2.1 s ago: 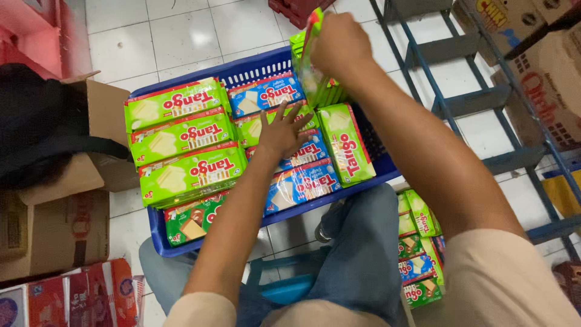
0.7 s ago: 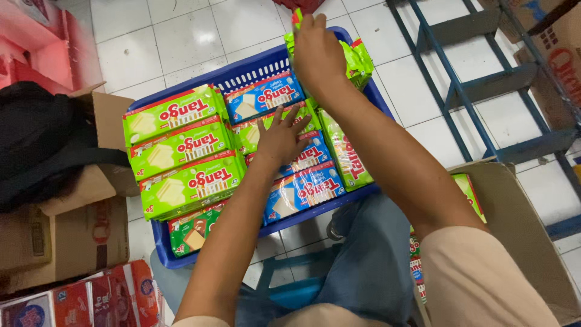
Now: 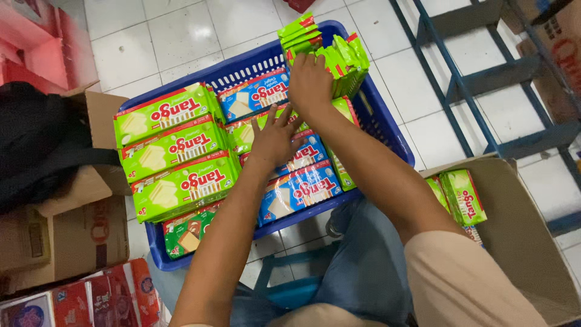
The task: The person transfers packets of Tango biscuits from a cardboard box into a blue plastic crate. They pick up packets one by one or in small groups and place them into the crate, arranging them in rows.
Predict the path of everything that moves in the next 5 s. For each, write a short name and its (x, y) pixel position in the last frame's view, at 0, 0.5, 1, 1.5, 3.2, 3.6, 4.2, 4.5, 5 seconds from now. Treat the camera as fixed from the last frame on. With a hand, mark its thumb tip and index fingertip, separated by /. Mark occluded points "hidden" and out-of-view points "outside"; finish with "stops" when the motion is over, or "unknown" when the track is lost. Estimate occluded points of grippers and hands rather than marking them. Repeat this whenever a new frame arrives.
bunch of lime-green Tango packets: (343, 67) (336, 67) (328, 69) (332, 66) (334, 72) stops
left hand: (307, 141)/(304, 118) (321, 102)/(310, 50) (310, 109)/(313, 74) (317, 105)/(322, 63) (370, 83)/(370, 77) (377, 123)/(373, 121) (496, 280)/(498, 268) (210, 252)/(212, 246) (239, 274)/(237, 273)
right hand: (297, 79)/(303, 64) (347, 69)/(346, 48) (347, 82)/(342, 59) (353, 87)/(351, 44) (362, 78)/(361, 45) (385, 76)/(382, 63) (336, 108)/(353, 107) (341, 105)/(335, 122) (338, 108)/(356, 120)

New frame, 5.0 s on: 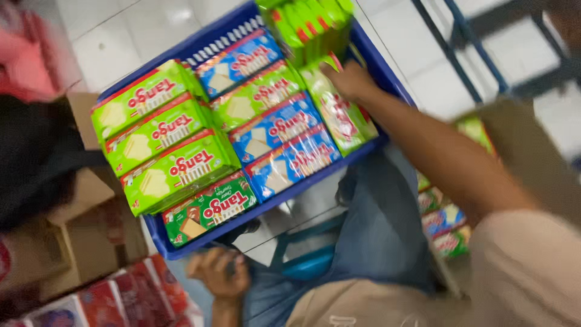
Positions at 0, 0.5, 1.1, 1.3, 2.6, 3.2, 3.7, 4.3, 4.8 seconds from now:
stack of lime-green Tango packets: (480, 147) (480, 147) (480, 147) (480, 147) (480, 147) (478, 147) (485, 145) (497, 143) (244, 199)
left hand: (239, 260)/(236, 259) (296, 255)/(290, 257) (319, 260)/(315, 262) (384, 239)/(387, 217) (432, 194)/(428, 182) (442, 192)/(440, 184) (444, 189)/(436, 181) (407, 227)/(414, 217) (200, 285)/(154, 263)
right hand: (320, 68)/(344, 79) (350, 59)/(353, 58) (413, 118)/(404, 123) (495, 156)/(498, 155) (475, 220)/(481, 224) (477, 165)/(480, 181) (493, 159)/(488, 163) (531, 181)/(520, 159) (288, 184)/(285, 157)

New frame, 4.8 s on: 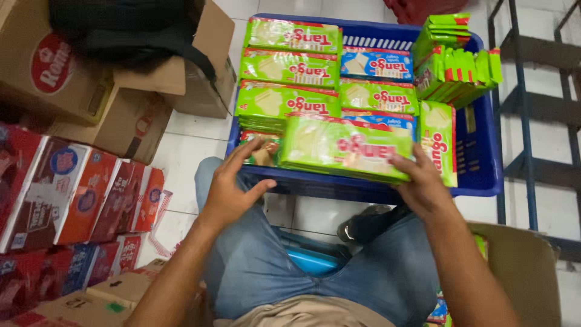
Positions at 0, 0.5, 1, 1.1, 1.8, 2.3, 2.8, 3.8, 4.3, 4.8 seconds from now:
stack of lime-green Tango packets: (349, 148) (283, 169) (280, 144) stops
left hand: (275, 186)/(259, 141) (248, 192)/(228, 162) (243, 161)/(228, 132) (244, 163)/(228, 134) (231, 125)/(237, 107) (264, 91)/(249, 71) (328, 59)/(323, 40) outside unknown
right hand: (389, 161)/(394, 141) (330, 203)/(339, 164) (317, 178)/(332, 145) (317, 178)/(334, 144) (305, 131)/(333, 111) (330, 139)/(349, 112) (319, 178)/(334, 133) (323, 177)/(341, 135) (402, 278)/(413, 256) (452, 302)/(452, 295)

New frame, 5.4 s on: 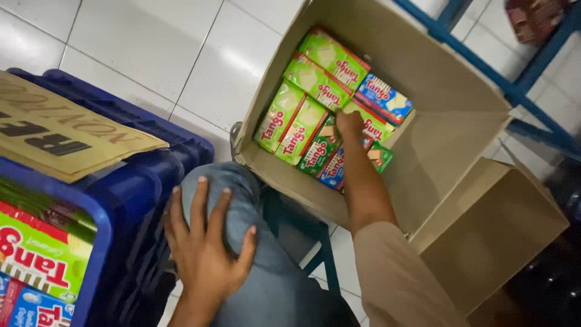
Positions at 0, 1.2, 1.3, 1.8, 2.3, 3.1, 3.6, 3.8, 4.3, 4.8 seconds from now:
stack of lime-green Tango packets: (318, 84) (335, 63) (298, 72) outside outside outside outside outside outside outside
left hand: (253, 233)/(230, 196) (229, 293)/(216, 265) outside/(208, 304) outside outside outside outside outside outside outside
right hand: (337, 110)/(353, 119) (390, 91)/(381, 74) (378, 100)/(361, 69) outside (35, 248)/(19, 224) (40, 257)/(59, 245) (44, 259)/(58, 250) (40, 264)/(50, 252) outside outside

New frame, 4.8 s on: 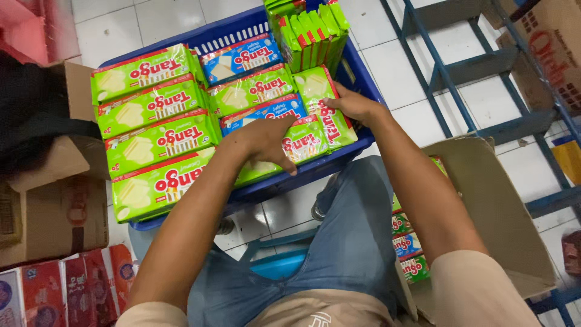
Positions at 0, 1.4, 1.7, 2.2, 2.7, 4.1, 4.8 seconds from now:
stack of dark green Tango packets: (406, 222) (406, 222) (406, 222) (406, 222) (405, 221) (399, 107) (256, 120)
left hand: (297, 178)/(296, 127) (348, 324)/outside (385, 219)/(387, 211) (406, 206)/(403, 193) (411, 201)/(408, 192) (319, 220)/(323, 192) (256, 127)/(232, 97)
right hand: (312, 109)/(318, 88) (339, 100)/(344, 71) (410, 182)/(412, 178) (403, 232)/(424, 226) (402, 230)/(417, 223) (461, 109)/(434, 98) (256, 59)/(289, 19)

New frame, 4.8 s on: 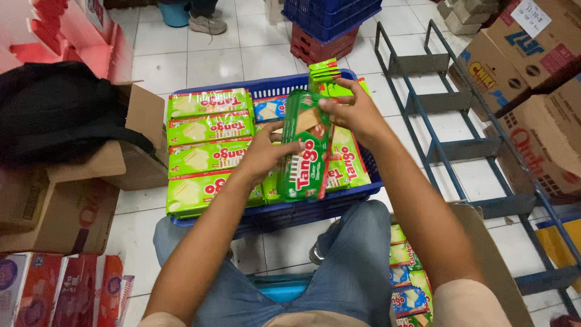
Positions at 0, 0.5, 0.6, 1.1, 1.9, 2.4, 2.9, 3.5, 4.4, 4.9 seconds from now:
stack of dark green Tango packets: (306, 147) (283, 104) (288, 110) (299, 145) stops
stack of dark green Tango packets: (415, 321) (415, 321) (415, 321) (415, 321) (415, 321) (415, 321) (415, 321) (415, 321) (427, 312) (437, 311)
left hand: (306, 152)/(286, 130) (290, 116)/(269, 120) (281, 120)/(259, 121) (300, 148)/(298, 130) (311, 151)/(309, 134) (335, 169)/(313, 129) (334, 168)/(317, 128) (398, 250)/(408, 238) (396, 233)/(399, 229) (396, 234)/(398, 232)
right hand: (317, 106)/(339, 85) (309, 149)/(317, 97) (316, 142)/(319, 97) (315, 154)/(309, 127) (399, 184)/(392, 178) (401, 181)/(391, 171) (400, 179)/(392, 170) (402, 196)/(394, 189) (409, 318)/outside (413, 309)/outside

